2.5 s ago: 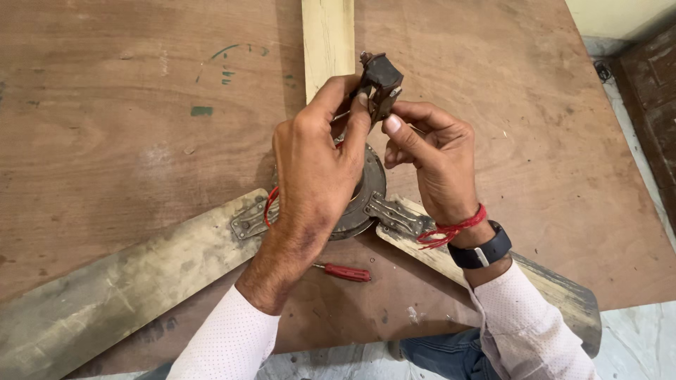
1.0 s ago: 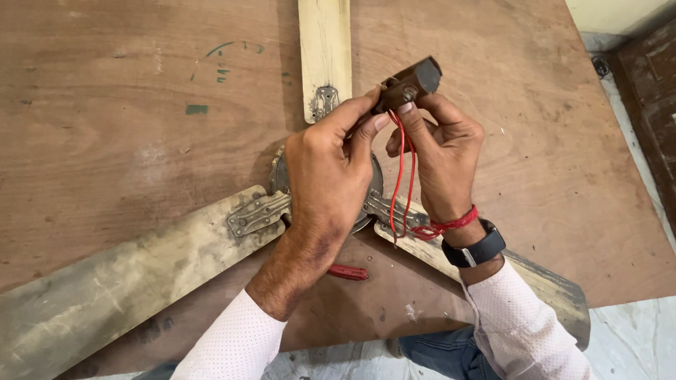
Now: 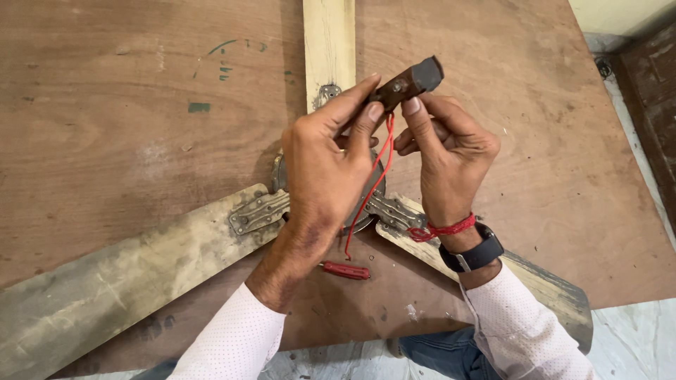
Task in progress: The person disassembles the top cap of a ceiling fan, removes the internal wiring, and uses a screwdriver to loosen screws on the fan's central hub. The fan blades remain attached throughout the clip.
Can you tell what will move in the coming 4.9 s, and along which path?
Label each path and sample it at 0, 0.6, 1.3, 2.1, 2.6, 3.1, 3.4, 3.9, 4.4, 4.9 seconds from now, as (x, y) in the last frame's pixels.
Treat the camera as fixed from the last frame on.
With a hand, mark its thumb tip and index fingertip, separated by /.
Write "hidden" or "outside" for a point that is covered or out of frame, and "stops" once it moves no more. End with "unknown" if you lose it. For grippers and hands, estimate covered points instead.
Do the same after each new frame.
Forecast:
dark metal shackle bracket: (410, 84) (396, 70) (389, 74) (388, 65) (388, 67) (395, 61) (395, 65) (396, 68) (412, 61) (445, 42)
metal bolt: hidden hidden hidden hidden hidden hidden hidden (361, 89) (359, 89) (348, 79)
left hand: (380, 107)/(376, 74) (387, 105)/(378, 97) (370, 101)/(364, 74) (374, 100)/(365, 90) (373, 98)/(368, 87) (376, 91)/(376, 80) (366, 92)/(371, 83) (342, 82)/(346, 79) (339, 80)/(344, 83) (328, 68)/(333, 74)
right hand: (412, 104)/(409, 97) (409, 101)/(404, 93) (379, 124)/(374, 101) (380, 124)/(378, 97) (380, 124)/(375, 97) (394, 115)/(400, 80) (397, 112)/(398, 81) (399, 110)/(400, 81) (409, 104)/(409, 73) (432, 95)/(418, 73)

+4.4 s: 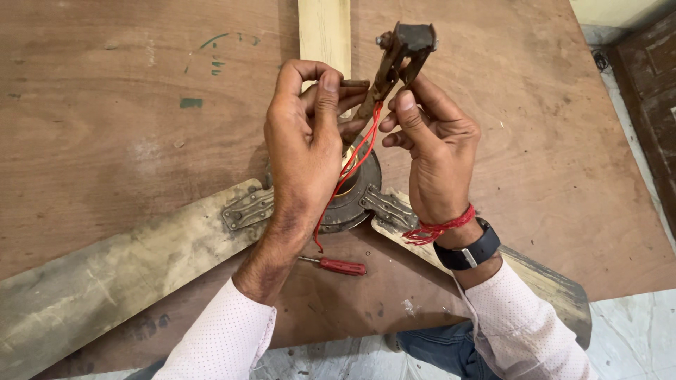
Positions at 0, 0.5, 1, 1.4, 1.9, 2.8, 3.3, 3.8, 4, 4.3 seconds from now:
dark metal shackle bracket: (407, 55) (441, 36) (438, 58) (433, 123) (398, 212) (389, 250) (379, 253) (378, 256) (380, 262) (364, 266)
metal bolt: (353, 83) (343, 73) (410, 85) (411, 148) (375, 243) (369, 286) hidden hidden hidden hidden
left hand: (332, 74)/(337, 77) (321, 62)/(327, 69) (378, 73)/(381, 76) (377, 128)/(382, 132) (349, 225)/(353, 221) (343, 257)/(346, 249) (360, 277)/(359, 257) (358, 282)/(352, 258) stops
right hand: (404, 99)/(404, 67) (427, 90)/(414, 67) (424, 108)/(407, 91) (425, 160)/(407, 147) (397, 238)/(382, 221) (390, 270)/(377, 253) (387, 273)/(374, 252) (386, 279)/(373, 256) (385, 282)/(372, 259) (372, 289)/(359, 270)

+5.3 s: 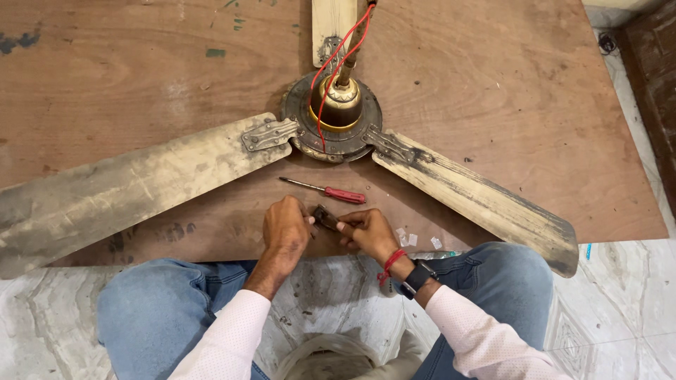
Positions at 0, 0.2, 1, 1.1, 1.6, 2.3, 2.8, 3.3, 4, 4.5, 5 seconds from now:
red-handled screwdriver: (330, 191) (330, 191) (330, 191) (330, 191) (327, 191) (344, 180) (348, 185) (347, 185) (342, 191) stops
brown and gold fan canopy cap: (337, 102) (337, 102) (337, 102) (337, 102) (337, 102) (337, 102) (338, 94) (344, 75) (358, 25) (371, 29) (381, 41)
left hand: (313, 218)/(305, 219) (316, 219)/(308, 219) (313, 220)/(303, 212) (314, 220)/(303, 212) (314, 219)/(302, 211) (323, 191)/(310, 175) (359, 123)/(316, 80) (365, 97)/(327, 69) (384, 49)/(326, 13) (392, 60)/(344, 21) (365, 20)/outside
right hand: (339, 226)/(338, 223) (343, 218)/(346, 210) (362, 214)/(347, 204) (361, 214)/(347, 202) (353, 209)/(354, 194) (364, 187)/(366, 176) (364, 202)/(364, 188) (363, 203)/(363, 190) (362, 208)/(362, 193) (364, 89)/(422, 22) (344, 72)/(401, 10)

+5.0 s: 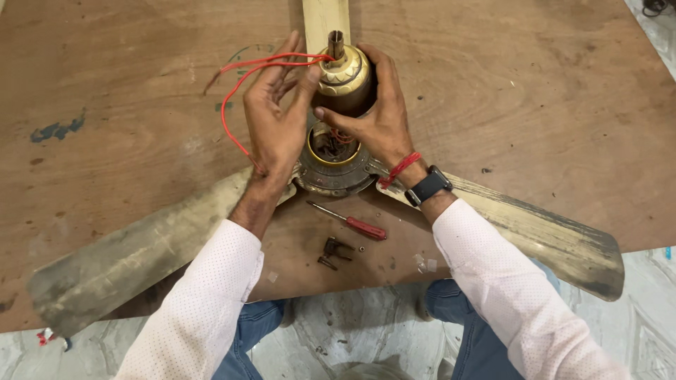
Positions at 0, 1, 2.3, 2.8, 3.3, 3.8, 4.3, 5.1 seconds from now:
brown and gold fan canopy cap: (343, 80) (346, 91) (365, 59) (345, 68) outside (143, 262) (260, 251) (263, 254)
left hand: (315, 71)/(293, 37) (334, 61)/(337, 49) (361, 54)/(352, 6) (377, 116)/(321, 10) (86, 185)/outside (179, 276)/(120, 245) (278, 277)/(245, 235) (283, 261)/(254, 235)
right hand: (319, 113)/(362, 46) (320, 128)/(355, 54) (330, 104)/(382, 23) (323, 130)/(388, 21) (335, 152)/(361, 74) (336, 183)/(337, 128) (350, 217)/(346, 192) (365, 238)/(364, 224)

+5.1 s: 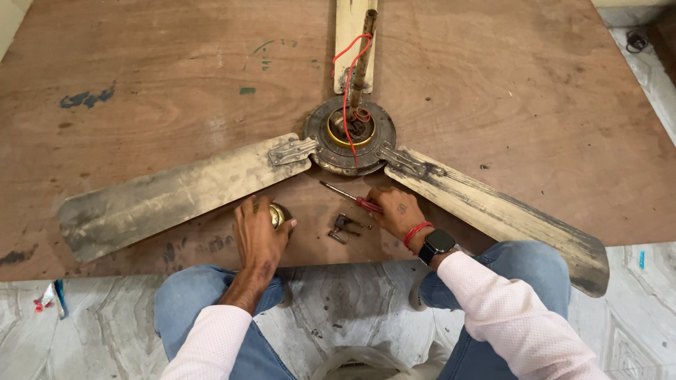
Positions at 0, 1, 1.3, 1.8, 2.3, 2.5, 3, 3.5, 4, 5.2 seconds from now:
red-handled screwdriver: (359, 202) (412, 111) (409, 123) (398, 111) (394, 117) (393, 117) (392, 118) stops
brown and gold fan canopy cap: (276, 218) (265, 230) stops
left hand: (295, 225)/(271, 199) (359, 199)/(370, 168) (359, 204)/(369, 172) (360, 204)/(371, 170) (365, 203)/(374, 171) (366, 204)/(376, 171) (366, 204)/(376, 173) (365, 206)/(376, 173) (363, 208)/(377, 175) (365, 219)/(379, 178)
right hand: (371, 214)/(371, 202) (420, 93)/(423, 96) (408, 108)/(419, 92) (402, 101)/(412, 81) (392, 110)/(403, 89) (390, 114)/(397, 84) (392, 116)/(400, 90) (390, 118)/(397, 91) (387, 118)/(395, 94) (386, 114)/(392, 95)

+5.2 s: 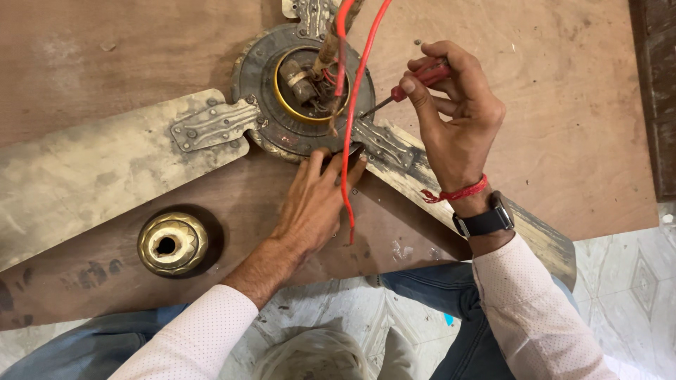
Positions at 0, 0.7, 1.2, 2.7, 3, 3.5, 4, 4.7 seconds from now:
left hand: (330, 213)/(358, 158) (325, 203)/(357, 162) (334, 204)/(360, 158) (309, 170)/(278, 93) stops
right hand: (404, 78)/(426, 47) (409, 82)/(423, 60) (407, 81)/(428, 54) (407, 87)/(420, 58) (415, 81)/(435, 39) (416, 75)/(437, 49) (422, 70)/(442, 53) (429, 72)/(446, 50)

